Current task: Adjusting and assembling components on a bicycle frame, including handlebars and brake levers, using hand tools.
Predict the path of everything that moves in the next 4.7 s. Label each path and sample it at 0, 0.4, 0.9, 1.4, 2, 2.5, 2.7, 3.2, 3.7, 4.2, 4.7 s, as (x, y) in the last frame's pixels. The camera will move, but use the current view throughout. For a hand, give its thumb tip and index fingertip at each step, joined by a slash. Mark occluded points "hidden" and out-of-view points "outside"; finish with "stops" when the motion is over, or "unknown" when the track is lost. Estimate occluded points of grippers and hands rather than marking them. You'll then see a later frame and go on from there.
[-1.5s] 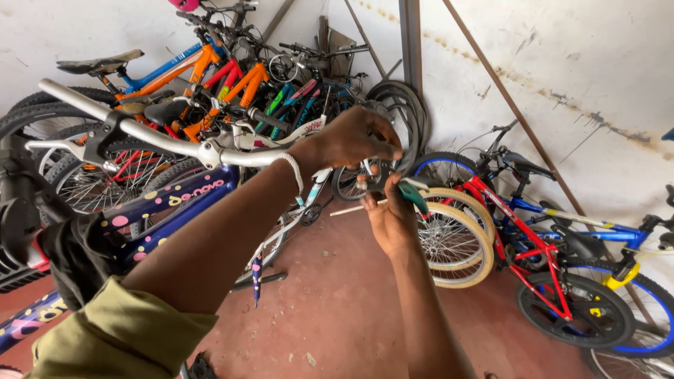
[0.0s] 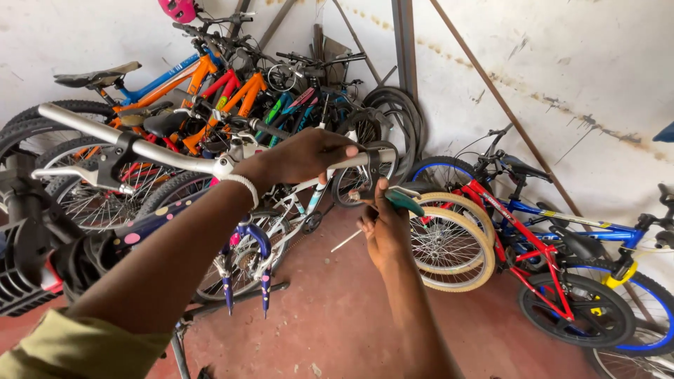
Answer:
green T-handle hex wrench: (388, 207) (366, 206) (356, 201) (352, 205) (351, 231) (356, 260) (349, 269) (245, 308) (247, 282) (268, 312) (248, 315)
black and silver brake lever: (373, 181) (342, 184) (331, 182) (327, 185) (331, 181) (336, 186) (332, 182) stops
left hand: (350, 151)/(358, 150) (342, 119)/(347, 150) (323, 127)/(327, 148) (318, 123)/(327, 148) (319, 110)/(330, 139) (334, 139)/(322, 148) (321, 156)/(314, 148) (232, 319)/(258, 314) (239, 310)/(243, 296) (241, 264)/(240, 250) (238, 253)/(237, 251)
right hand: (385, 181)/(367, 196) (355, 181)/(349, 196) (347, 172)/(333, 197) (342, 175)/(323, 199) (344, 206)/(327, 220) (336, 244)/(340, 250) (334, 261)/(334, 260) (234, 320)/(232, 307) (246, 294)/(237, 287) (261, 313)/(267, 313) (255, 313)/(245, 314)

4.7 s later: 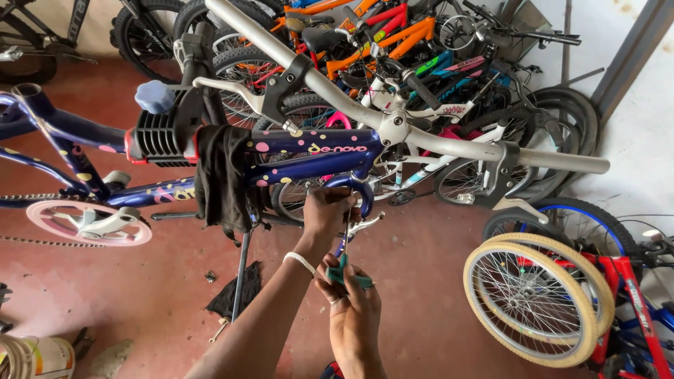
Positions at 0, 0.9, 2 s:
green T-handle hex wrench: (343, 267) (336, 256) (278, 310)
left hand: (352, 200)/(351, 197) (344, 214)/(350, 203) (255, 281)/(276, 286)
right hand: (351, 271)/(339, 264) (323, 254)/(331, 246) (270, 294)/(269, 300)

